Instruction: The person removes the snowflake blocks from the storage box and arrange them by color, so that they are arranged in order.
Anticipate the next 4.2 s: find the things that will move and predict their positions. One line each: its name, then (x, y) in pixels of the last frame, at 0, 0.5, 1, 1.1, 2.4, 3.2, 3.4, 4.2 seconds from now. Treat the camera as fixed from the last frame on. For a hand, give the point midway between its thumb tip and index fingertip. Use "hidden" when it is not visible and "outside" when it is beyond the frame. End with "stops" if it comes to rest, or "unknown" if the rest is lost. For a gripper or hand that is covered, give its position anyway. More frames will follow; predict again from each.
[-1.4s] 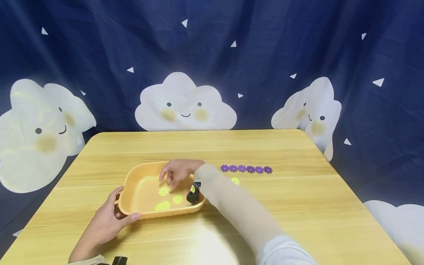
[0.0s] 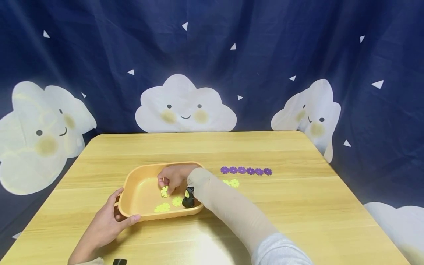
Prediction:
yellow snowflake block: (164, 192) (168, 181) (176, 173) (179, 171) (214, 165) (234, 171) (238, 171) (243, 179)
right hand: (164, 192) (164, 184) (174, 175) (176, 174) (213, 167) (233, 173) (236, 174) (242, 181)

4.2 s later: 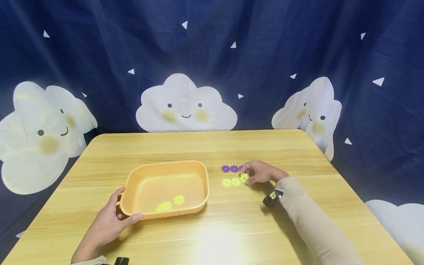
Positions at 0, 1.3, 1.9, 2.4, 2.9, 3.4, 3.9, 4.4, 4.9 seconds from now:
yellow snowflake block: (179, 199) (179, 199) (179, 199) (179, 199) (179, 199) (178, 200) (176, 195) (176, 195) (173, 193)
right hand: (242, 180) (226, 169) (203, 168) (184, 175) (175, 187) (173, 197) (173, 193) (174, 196) (171, 195)

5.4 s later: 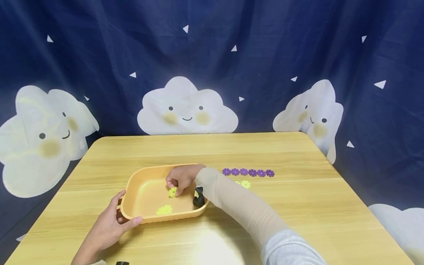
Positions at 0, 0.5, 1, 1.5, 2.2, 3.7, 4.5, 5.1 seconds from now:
yellow snowflake block: (173, 192) (174, 182) (188, 174) (208, 170) (233, 174) (255, 182) stops
right hand: (174, 193) (170, 184) (185, 175) (206, 172) (231, 177) (253, 184) (254, 186) (246, 179)

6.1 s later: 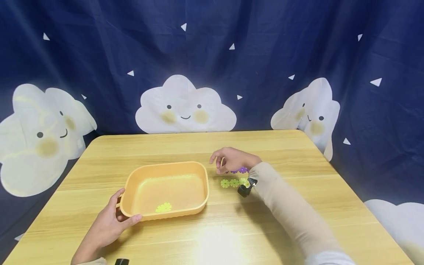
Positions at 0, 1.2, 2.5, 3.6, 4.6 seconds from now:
yellow snowflake block: (166, 207) (166, 207) (166, 208) (163, 199) (163, 195)
right hand: (213, 169) (175, 186) (160, 206) (161, 199) (162, 197)

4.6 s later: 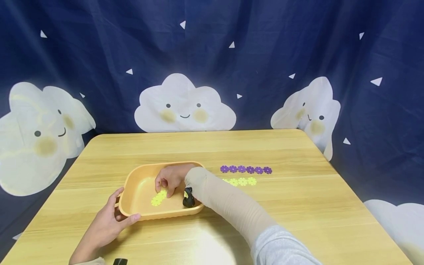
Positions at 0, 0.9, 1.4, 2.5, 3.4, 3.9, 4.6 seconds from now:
yellow snowflake block: (162, 195) (165, 189) (166, 181) (188, 167) (226, 165) (241, 169) (256, 175)
right hand: (161, 196) (165, 190) (162, 184) (186, 169) (225, 167) (239, 172) (255, 177)

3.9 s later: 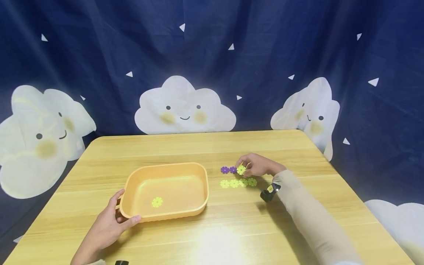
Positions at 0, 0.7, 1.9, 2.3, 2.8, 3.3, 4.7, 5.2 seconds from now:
yellow snowflake block: (241, 169) (257, 175) (260, 181) stops
right hand: (240, 172) (256, 178) (258, 182) (250, 174) (226, 169) (200, 169) (158, 201) (156, 205)

